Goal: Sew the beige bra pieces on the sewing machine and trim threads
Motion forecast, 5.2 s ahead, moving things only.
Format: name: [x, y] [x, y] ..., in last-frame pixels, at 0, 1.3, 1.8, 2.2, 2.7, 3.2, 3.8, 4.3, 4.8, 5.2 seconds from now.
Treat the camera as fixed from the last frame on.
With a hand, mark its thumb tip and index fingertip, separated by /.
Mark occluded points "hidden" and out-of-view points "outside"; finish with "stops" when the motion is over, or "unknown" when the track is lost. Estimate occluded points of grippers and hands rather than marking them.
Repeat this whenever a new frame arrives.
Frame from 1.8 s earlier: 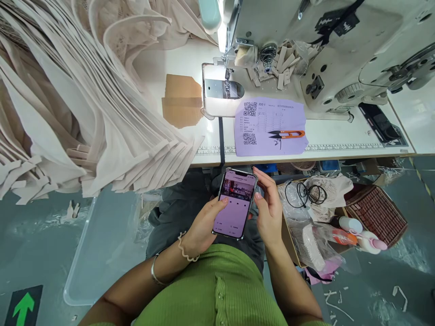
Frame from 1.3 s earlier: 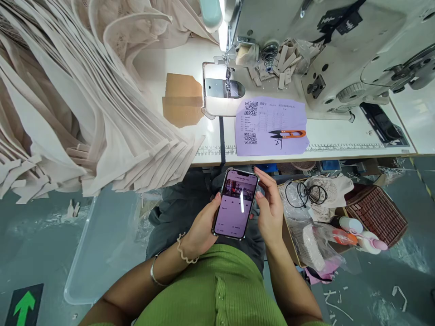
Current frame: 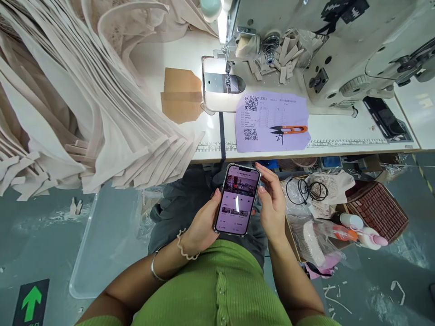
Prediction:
left hand: [222, 186]/[242, 184] [221, 187]/[241, 189] [222, 188]/[243, 191] stops

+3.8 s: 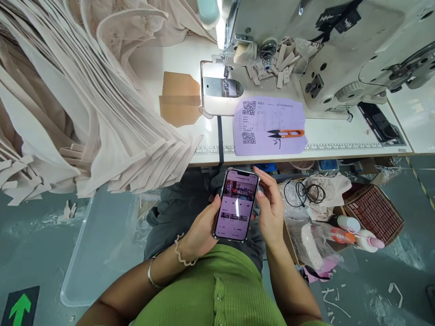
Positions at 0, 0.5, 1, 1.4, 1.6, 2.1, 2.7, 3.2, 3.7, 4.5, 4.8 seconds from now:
left hand: [220, 194]/[242, 195] [221, 193]/[242, 195] [220, 194]/[242, 196] [221, 194]/[243, 197] [221, 194]/[243, 198] [218, 191]/[246, 194] [224, 191]/[252, 199] stops

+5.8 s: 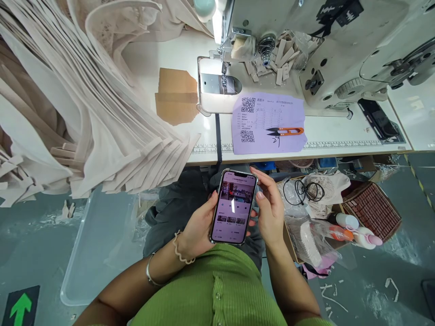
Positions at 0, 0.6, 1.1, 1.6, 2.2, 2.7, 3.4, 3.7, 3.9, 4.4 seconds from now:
smartphone in clear case: [233, 206] [234, 207] [256, 258] [249, 238] [235, 207] [235, 207] [235, 207] [235, 208] [236, 209] [238, 206]
left hand: [219, 189]/[249, 198] [219, 189]/[250, 199] [219, 233]/[281, 275] unknown
right hand: [259, 190]/[254, 172] [259, 190]/[255, 173] [375, 282]/[302, 201] [321, 241]/[288, 186] [265, 190]/[256, 169] [265, 189]/[257, 168] [266, 190]/[257, 169] [267, 190]/[258, 170] [267, 191]/[258, 170] [261, 185]/[256, 168]

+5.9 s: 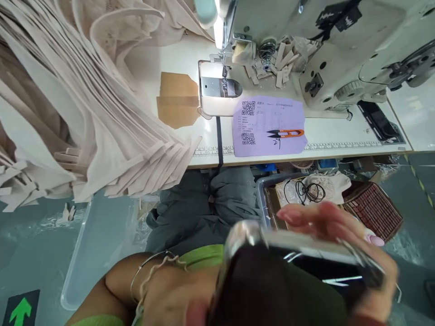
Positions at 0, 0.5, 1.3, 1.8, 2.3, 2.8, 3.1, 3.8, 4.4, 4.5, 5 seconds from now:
smartphone in clear case: hidden [249, 309] [246, 214] stops

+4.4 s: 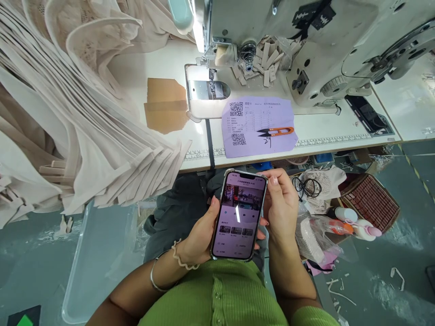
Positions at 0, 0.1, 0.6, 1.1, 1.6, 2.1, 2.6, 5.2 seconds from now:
right hand: [271, 175]/[262, 179] [271, 176]/[262, 180] [271, 176]/[262, 180] [271, 176]/[261, 180] [271, 176]/[262, 179] [272, 176]/[262, 180] [272, 175]/[263, 181] [267, 185]/[245, 188]

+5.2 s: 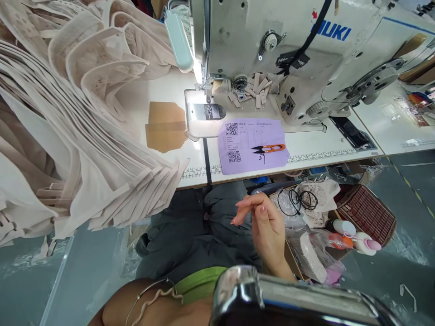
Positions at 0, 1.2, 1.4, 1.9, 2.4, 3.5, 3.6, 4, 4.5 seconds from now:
smartphone in clear case: hidden [260, 274] [244, 234] [243, 223] [241, 222] [238, 223] stops
right hand: [261, 204]/[240, 207] [348, 236]/[276, 218] [297, 196]/[268, 205] [269, 181]/[261, 197] [267, 181]/[262, 199] [264, 181]/[256, 196] stops

